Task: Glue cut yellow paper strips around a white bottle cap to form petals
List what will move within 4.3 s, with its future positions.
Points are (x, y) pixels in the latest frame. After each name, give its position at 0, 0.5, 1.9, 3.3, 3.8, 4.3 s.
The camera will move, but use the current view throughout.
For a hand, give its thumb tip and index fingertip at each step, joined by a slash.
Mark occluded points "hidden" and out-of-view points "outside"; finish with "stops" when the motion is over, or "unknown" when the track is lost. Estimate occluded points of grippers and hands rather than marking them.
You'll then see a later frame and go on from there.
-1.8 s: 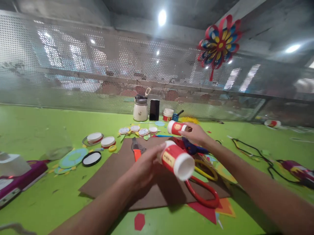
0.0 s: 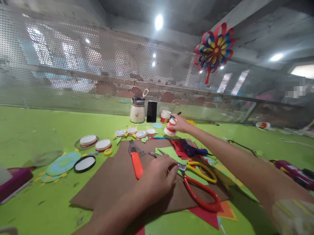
red and white paper cup: (171, 127) (164, 126) (139, 121) (178, 110) (167, 108) (167, 104)
left hand: (177, 166)/(180, 170) (175, 167)/(177, 174) (177, 173)/(178, 183) (176, 171)/(177, 181) unknown
right hand: (168, 127)/(171, 117) (163, 123)/(163, 120) (140, 122)/(137, 110) (179, 107)/(180, 104) (167, 104)/(169, 102) (169, 100)/(171, 98)

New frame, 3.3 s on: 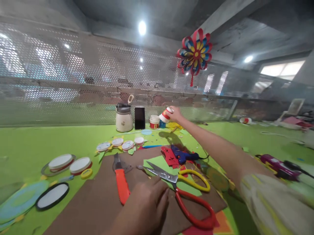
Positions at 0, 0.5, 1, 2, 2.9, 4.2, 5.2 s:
red and white paper cup: (166, 115) (156, 114) (156, 110) (161, 140) hidden hidden hidden
brown cardboard sheet: (115, 196) (115, 196) (115, 196) (115, 196) (115, 196) (112, 212) (128, 212)
right hand: (167, 112)/(169, 109) (156, 110)/(157, 108) (157, 106)/(159, 104) (165, 144)/(153, 135) (158, 112)/(159, 110) (126, 229)/outside outside

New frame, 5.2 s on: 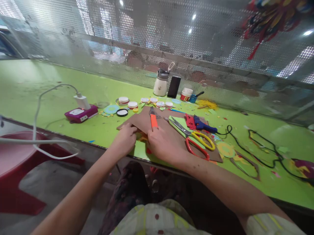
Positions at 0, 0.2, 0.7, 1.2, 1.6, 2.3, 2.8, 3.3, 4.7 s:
brown cardboard sheet: (155, 128) (155, 128) (153, 129) (158, 126) (158, 123) (160, 122) (165, 121) (166, 121) (158, 127)
yellow paper sheet: hidden hidden (144, 138) (150, 134) (151, 133) stops
left hand: (134, 134)/(142, 135) (132, 133)/(139, 133) (143, 141)/(140, 139) (151, 144)/(145, 136) (147, 140)/(143, 134) (142, 136)/(140, 138) (139, 136)/(136, 139) (139, 136)/(139, 140) (139, 135)/(134, 136)
right hand: (152, 141)/(150, 142) (154, 139)/(150, 139) (152, 138)/(151, 138) (156, 132)/(154, 130) (157, 131)/(157, 131) (160, 129)/(157, 120) (164, 128)/(161, 117) (164, 128)/(162, 118) (160, 141)/(161, 144)

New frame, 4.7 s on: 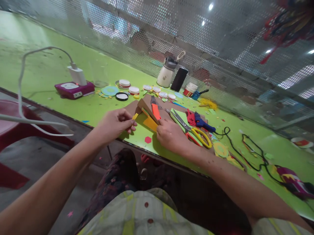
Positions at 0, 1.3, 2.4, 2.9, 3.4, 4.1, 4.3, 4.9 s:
brown cardboard sheet: (159, 117) (160, 121) (162, 105) (169, 105) (170, 103) (164, 129) stops
yellow paper sheet: (150, 123) hidden (157, 121) (162, 117) (163, 119) hidden hidden hidden
small yellow paper strip: (135, 116) (150, 129) (130, 117) (151, 111) (150, 108) (153, 112) (160, 114) (184, 104)
left hand: (138, 122)/(133, 122) (154, 125)/(155, 128) (136, 119)/(133, 119) (152, 112)/(149, 110) (153, 109)/(148, 110) (159, 114)/(153, 113) (169, 118)/(161, 117) (189, 107)/(182, 106)
right hand: (159, 132)/(159, 135) (155, 133)/(152, 129) (165, 126)/(166, 128) (167, 126)/(166, 127) (167, 126)/(164, 124) (161, 115)/(157, 118) (165, 113)/(164, 118) (191, 104)/(185, 109)

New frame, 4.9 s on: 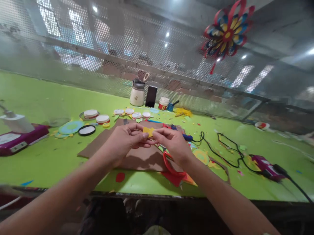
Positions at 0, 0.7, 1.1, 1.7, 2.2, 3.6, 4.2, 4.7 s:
small yellow paper strip: (148, 132) (163, 124) (162, 126) (160, 133) (161, 131) (164, 129) (163, 131) (162, 128)
left hand: (153, 135)/(148, 133) (166, 124)/(165, 127) (163, 127)/(163, 128) (162, 132)/(163, 133) (163, 134)/(164, 133) (164, 131)/(167, 135) (165, 131)/(164, 138) (162, 129)/(164, 132)
right hand: (153, 132)/(151, 136) (166, 122)/(166, 124) (165, 125)/(165, 128) (162, 131)/(163, 134) (164, 131)/(163, 129) (167, 131)/(163, 128) (165, 133)/(161, 131) (166, 129)/(162, 130)

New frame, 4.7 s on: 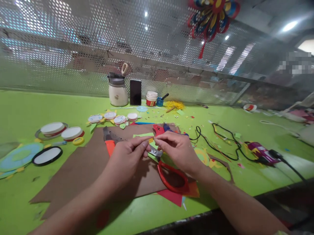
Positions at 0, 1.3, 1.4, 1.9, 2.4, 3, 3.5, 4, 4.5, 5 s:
small yellow paper strip: (152, 140) (151, 140) (151, 140) (150, 139) (152, 141) (152, 142) (151, 143) (148, 140) (150, 141) (153, 147)
left hand: (152, 143)/(156, 146) (158, 144)/(158, 138) (158, 144)/(157, 137) (155, 143)/(153, 136) (153, 141)/(154, 140) (154, 145)/(155, 144) (153, 145)/(155, 143) (153, 145)/(154, 142) (157, 147)/(157, 138) (155, 145)/(150, 154)
right hand: (157, 141)/(153, 143) (158, 141)/(159, 144) (158, 141)/(158, 145) (159, 141)/(157, 146) (161, 146)/(160, 160) (160, 149)/(163, 163) (160, 148)/(162, 161) (157, 143)/(154, 151) (158, 142)/(158, 151) (154, 148)/(157, 154)

